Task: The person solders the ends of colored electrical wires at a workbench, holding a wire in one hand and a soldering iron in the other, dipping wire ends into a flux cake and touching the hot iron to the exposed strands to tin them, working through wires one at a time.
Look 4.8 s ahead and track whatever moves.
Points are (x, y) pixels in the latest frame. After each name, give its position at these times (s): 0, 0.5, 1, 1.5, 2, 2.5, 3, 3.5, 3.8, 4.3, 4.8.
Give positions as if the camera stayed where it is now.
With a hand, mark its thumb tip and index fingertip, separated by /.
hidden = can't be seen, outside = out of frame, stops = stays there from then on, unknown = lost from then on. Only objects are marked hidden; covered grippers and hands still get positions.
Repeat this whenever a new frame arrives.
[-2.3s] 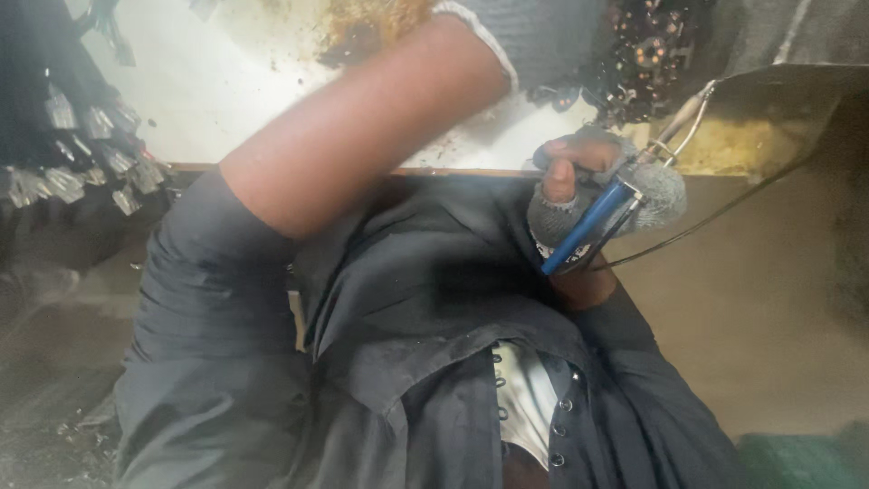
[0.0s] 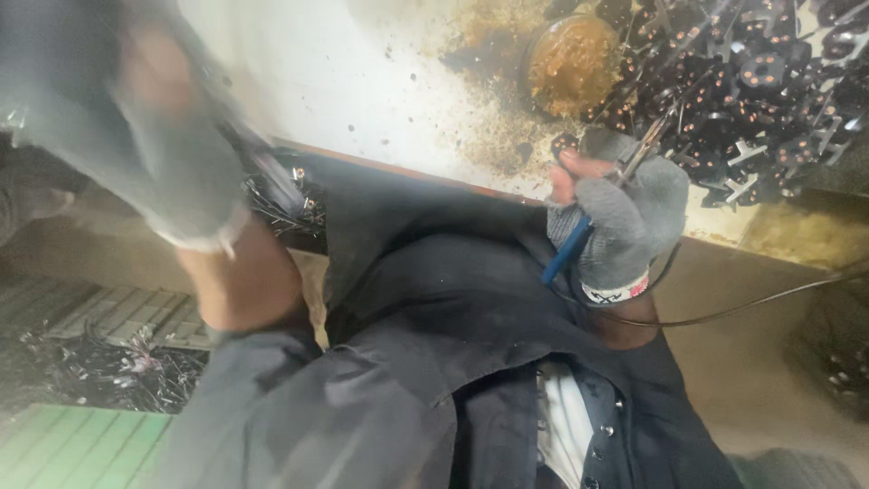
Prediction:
blue-handled soldering iron: (608, 193) (588, 249) (612, 248) (620, 228) (631, 224) (636, 243) (645, 243) (600, 188) (589, 198) (578, 247) (636, 301)
black cable with colored wires: (231, 122) (490, 237) (488, 224) (467, 206) (470, 221) (480, 232) (470, 263) (465, 95) (453, 183) (501, 201) (513, 199)
small round black connector: (565, 145) (565, 145) (565, 145) (565, 145) (565, 145) (565, 145) (565, 145) (561, 156) (532, 171) stops
left hand: (84, 20)/outside (488, 287)/(515, 212) (489, 248)/(496, 230) (504, 223)/(494, 229) (516, 256)/(514, 230) (513, 225)/(521, 202) (513, 244)/(513, 226) (525, 85)/(509, 70) (503, 182)/(486, 171) (521, 186)/(497, 171) (508, 203)/(507, 163)
right hand: (552, 163)/(575, 180) (511, 251)/(519, 221) (528, 234)/(523, 219) (542, 233)/(548, 223) (543, 228)/(554, 231) (555, 222)/(563, 228) (554, 230)/(573, 221) (571, 188)/(585, 169) (540, 181)/(566, 170) (537, 242)/(555, 225) (546, 276)/(561, 244)

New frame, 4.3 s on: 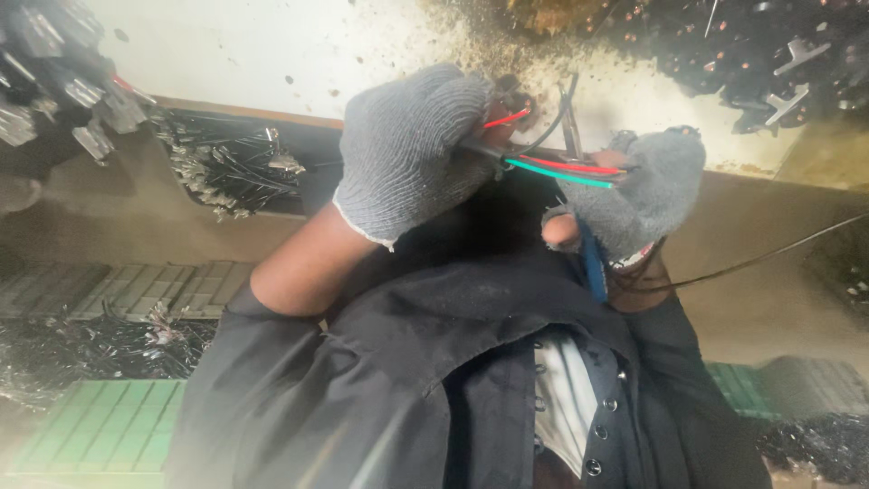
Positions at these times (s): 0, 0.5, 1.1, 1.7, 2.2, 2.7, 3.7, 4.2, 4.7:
blue-handled soldering iron: (581, 193) (649, 255) (564, 204) (579, 209) (565, 208) (600, 209) (633, 160) (636, 165) (647, 164)
black cable with colored wires: (486, 149) (500, 145) (510, 154) (512, 149) (514, 152) (502, 147) (490, 159) (502, 171) (504, 165)
small round black connector: (513, 109) (518, 107) (520, 109) (520, 106) (520, 107) (516, 107) (545, 118) (539, 131) (536, 104)
left hand: (509, 128)/(477, 113) (496, 150)/(488, 101) (499, 160)/(493, 107) (506, 154)/(494, 103) (504, 154)/(489, 113) (515, 141)/(492, 108) (493, 167)/(500, 134) (504, 187)/(488, 146) (509, 185)/(501, 147)
right hand: (533, 191)/(554, 169) (544, 232)/(559, 194) (560, 191)/(558, 183) (545, 199)/(559, 175) (543, 196)/(556, 192) (544, 183)/(568, 166) (534, 168)/(527, 153) (546, 173)/(544, 166) (544, 166)/(541, 172)

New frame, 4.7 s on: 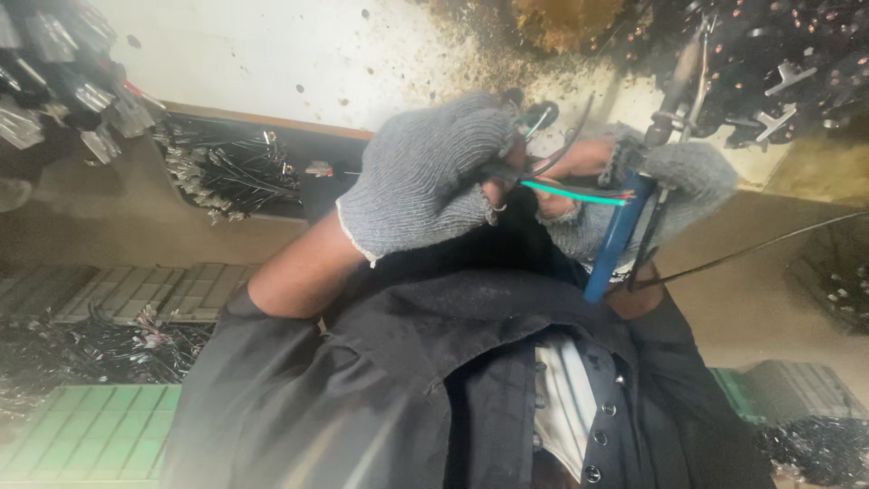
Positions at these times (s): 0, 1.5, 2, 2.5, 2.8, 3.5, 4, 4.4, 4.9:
blue-handled soldering iron: (642, 174) (661, 180) (661, 176) (575, 164) (607, 154) (607, 165) (572, 213) (564, 221) (581, 220)
black cable with colored wires: (505, 174) outside (441, 71) (501, 169) (497, 147) (520, 146) (524, 151) stops
small round black connector: (540, 117) hidden hidden (521, 140) (519, 117) (523, 115) stops
left hand: (512, 194)/(504, 157) (488, 4)/(477, 7) (465, 46)/(452, 22) (485, 170)/(490, 144) (500, 142)/(496, 127) (517, 136)/(508, 114) (513, 142)/(506, 113) (524, 141)/(506, 113) (517, 152)/(502, 115)
right hand: (542, 174)/(539, 180) (556, 162)/(573, 143) (547, 156)/(578, 128) (536, 140)/(530, 114) (538, 138)/(554, 110) (541, 180)/(574, 134) (536, 210)/(552, 190) (536, 206)/(559, 208) (533, 218)/(560, 206)

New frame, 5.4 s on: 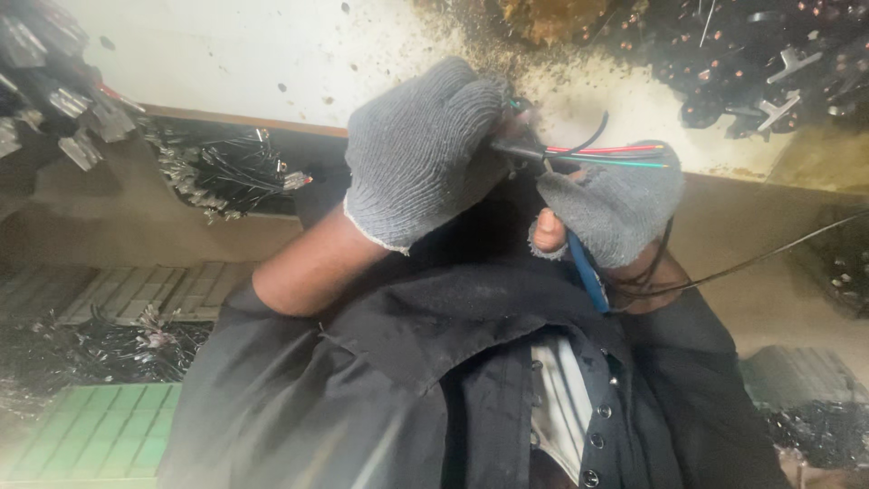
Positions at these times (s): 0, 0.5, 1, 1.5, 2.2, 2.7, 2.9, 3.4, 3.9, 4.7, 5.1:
blue-handled soldering iron: (563, 217) (590, 224) (728, 139) (696, 185) (631, 159) (602, 194) (614, 141) (644, 198) (661, 224) (686, 220) (653, 248)
black cable with colored wires: (519, 149) (519, 142) (521, 137) (522, 139) (521, 138) (521, 133) (521, 131) (494, 191) (471, 214) (517, 201) (524, 196)
small round black connector: (516, 107) (518, 108) (519, 106) (519, 108) (519, 107) (519, 106) (516, 105) (548, 173) (471, 128) (512, 137) (488, 111)
small round black connector: hidden hidden (680, 123) (575, 117) stops
left hand: (518, 140)/(499, 106) (502, 141)/(492, 110) (504, 127)/(493, 112) (507, 128)/(499, 102) (510, 124)/(490, 114) (503, 119)/(493, 110) (511, 116)/(496, 104) (514, 211)/(505, 181) (453, 220)/(488, 200) (494, 212)/(528, 192) (507, 186)/(554, 152)
right hand: (534, 211)/(554, 195) (552, 204)/(571, 182) (662, 107)/(700, 69) (604, 145)/(643, 139) (582, 125)/(603, 131) (562, 190)/(560, 164) (570, 121)/(574, 107) (541, 196)/(549, 142) (527, 211)/(569, 152) (565, 212)/(582, 196) (562, 208)/(563, 194)

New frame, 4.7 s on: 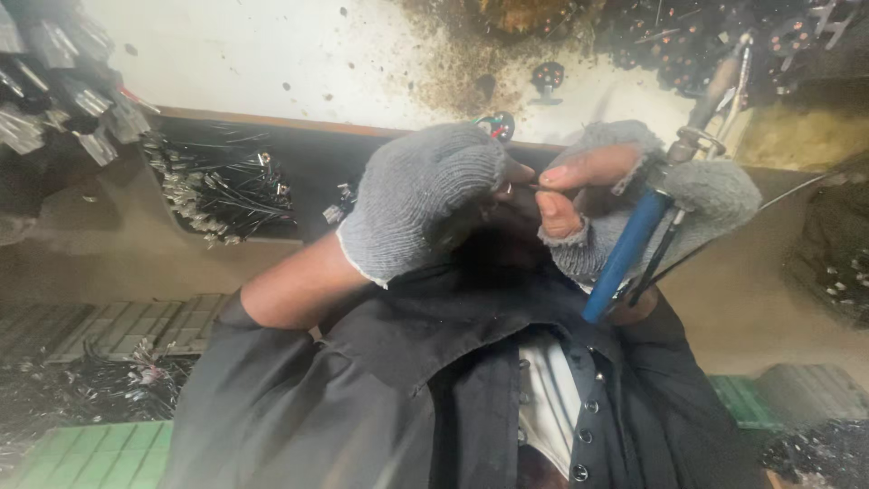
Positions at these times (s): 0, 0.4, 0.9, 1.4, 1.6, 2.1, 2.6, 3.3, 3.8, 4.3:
blue-handled soldering iron: (661, 193) (635, 227) (621, 216) (626, 158) (622, 164) (608, 122) (609, 124) (576, 184) (565, 204) (567, 206)
black cable with colored wires: (505, 187) (511, 182) (508, 163) (480, 170) (484, 186) outside (404, 62) (472, 139) stops
small round black connector: (497, 128) (473, 99) (457, 105) (472, 118) (462, 111) hidden hidden (445, 58) stops
small round black connector: (547, 77) (547, 77) (547, 77) (547, 77) (547, 77) (543, 64) (527, 95) (484, 95) stops
left hand: (484, 201)/(515, 177) (494, 170)/(534, 130) (480, 174)/(518, 127) (497, 188)/(491, 146) (497, 191)/(490, 174) (467, 3)/outside (435, 49)/(416, 42) (462, 151)/(463, 126) (468, 146)/(459, 123) (453, 141)/(453, 119)
right hand: (550, 196)/(565, 179) (548, 195)/(548, 183) (530, 170)/(527, 170) (526, 174)/(534, 166) (518, 184)/(535, 182) (580, 87)/(583, 72) (516, 133)/(543, 105) (530, 203)/(555, 157) (532, 201)/(542, 167) (533, 198)/(540, 169)

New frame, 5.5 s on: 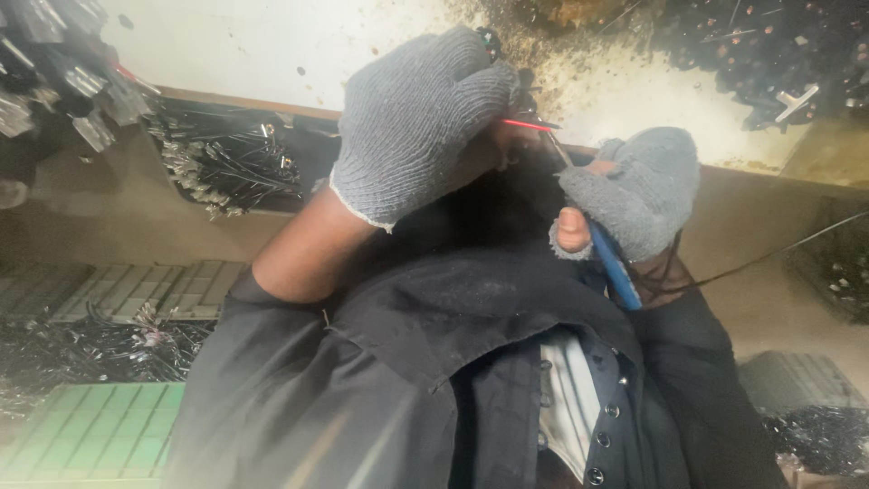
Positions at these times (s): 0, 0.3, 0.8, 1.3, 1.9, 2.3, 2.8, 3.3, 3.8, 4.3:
blue-handled soldering iron: (584, 206) (582, 207) (670, 165) (599, 136) (614, 155) (582, 209) (566, 210) (592, 199) (574, 193) (643, 160)
left hand: (490, 131)/(496, 101) (491, 131)/(490, 104) (489, 123)/(491, 103) (504, 135)/(492, 101) (506, 136)/(508, 92) (490, 130)/(495, 101) (491, 135)/(506, 97) (499, 134)/(500, 89) (500, 130)/(510, 89) (492, 112)/(517, 81)
right hand: (548, 196)/(561, 175) (544, 208)/(558, 185) (560, 173)/(581, 149) (513, 121)/(528, 85) (533, 179)/(564, 121) (547, 205)/(564, 179) (543, 185)/(559, 193) (538, 187)/(560, 168) (542, 176)/(555, 166) (574, 166)/(571, 143)

